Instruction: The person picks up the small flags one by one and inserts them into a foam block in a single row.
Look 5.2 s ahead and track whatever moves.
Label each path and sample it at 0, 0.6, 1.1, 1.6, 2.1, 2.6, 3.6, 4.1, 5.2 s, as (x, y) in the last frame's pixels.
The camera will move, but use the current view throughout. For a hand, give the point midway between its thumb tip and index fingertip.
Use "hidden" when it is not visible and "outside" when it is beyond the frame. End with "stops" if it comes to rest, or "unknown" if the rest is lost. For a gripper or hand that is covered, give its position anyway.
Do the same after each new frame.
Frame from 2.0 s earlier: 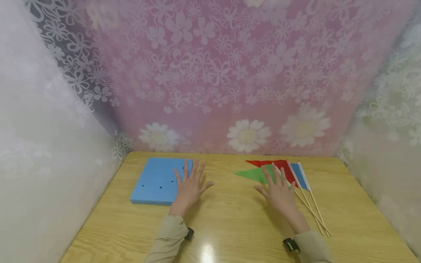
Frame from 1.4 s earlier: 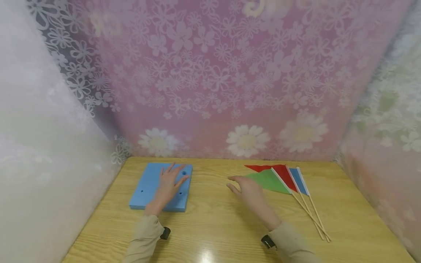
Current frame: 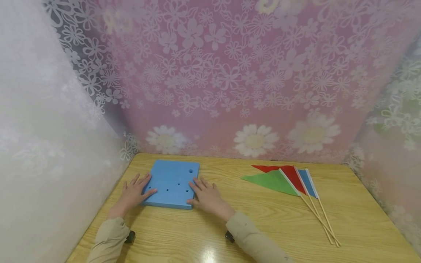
blue foam block: (171, 184) (176, 184) (180, 186) (185, 186) (191, 186) (198, 187) (208, 188) (215, 189) (233, 192)
left hand: (159, 182) (163, 183) (166, 186) (171, 186) (177, 187) (183, 188) unknown
right hand: (193, 191) (198, 192) (203, 193) (209, 194) unknown

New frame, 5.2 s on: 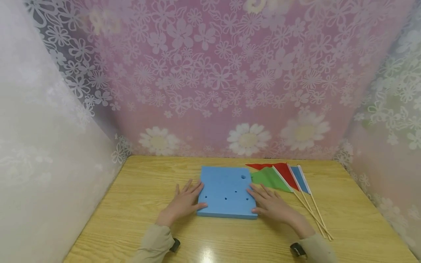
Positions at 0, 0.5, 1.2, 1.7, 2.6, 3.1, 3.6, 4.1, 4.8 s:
blue foam block: (227, 191) (233, 193) (239, 195) stops
green flag on a stick: (277, 180) (277, 180) (277, 180) (277, 180) (277, 180) (277, 180) (277, 177) (278, 170) (278, 153)
left hand: (210, 194) (217, 195) (221, 198) unknown
right hand: (253, 198) (260, 199) (265, 203) unknown

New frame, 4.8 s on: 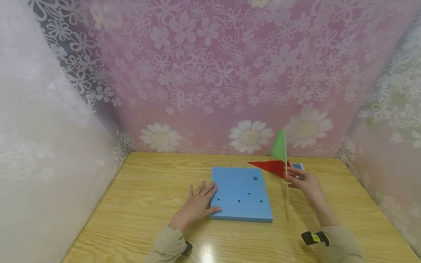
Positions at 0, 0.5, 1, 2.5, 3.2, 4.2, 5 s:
green flag on a stick: (282, 150) (267, 143) (237, 140) (213, 151) (216, 156) (220, 156) (221, 154)
right hand: (289, 170) (274, 164) (245, 163) (220, 171) (220, 176) stops

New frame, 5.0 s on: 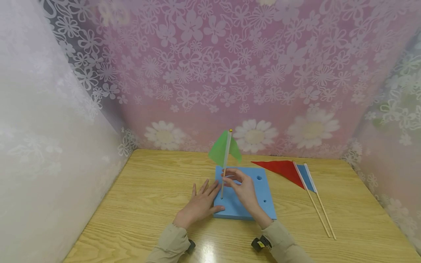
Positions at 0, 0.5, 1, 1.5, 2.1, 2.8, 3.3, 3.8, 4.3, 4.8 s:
red flag on a stick: (289, 172) (289, 172) (289, 172) (289, 172) (289, 172) (295, 175) (297, 172) (295, 171) (293, 160) (285, 148)
right hand: (227, 174) (246, 171) (288, 165) (308, 174) (314, 186) (315, 198) (315, 198) (314, 192) (305, 182) (291, 170)

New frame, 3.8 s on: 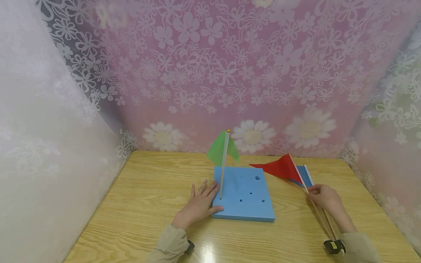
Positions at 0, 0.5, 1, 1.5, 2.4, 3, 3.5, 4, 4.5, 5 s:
red flag on a stick: (289, 169) (287, 158) (279, 147) (260, 140) (242, 144) (241, 149) (239, 155) stops
right hand: (312, 192) (303, 182) (289, 169) (269, 164) (247, 166) (246, 171) (244, 175) stops

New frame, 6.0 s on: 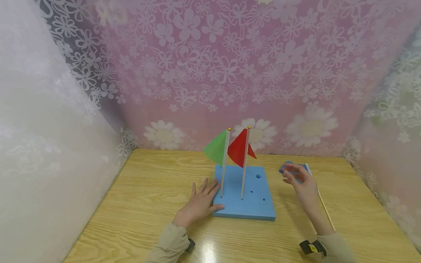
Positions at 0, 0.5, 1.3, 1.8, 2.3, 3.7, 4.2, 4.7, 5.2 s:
blue flag on a stick: (300, 171) (300, 171) (300, 171) (304, 176) (304, 174) (293, 153) (280, 145) (273, 142) (268, 146)
right hand: (288, 169) (313, 173) (328, 193) (324, 201) (327, 199) (301, 180) (287, 172) (275, 169) (272, 170)

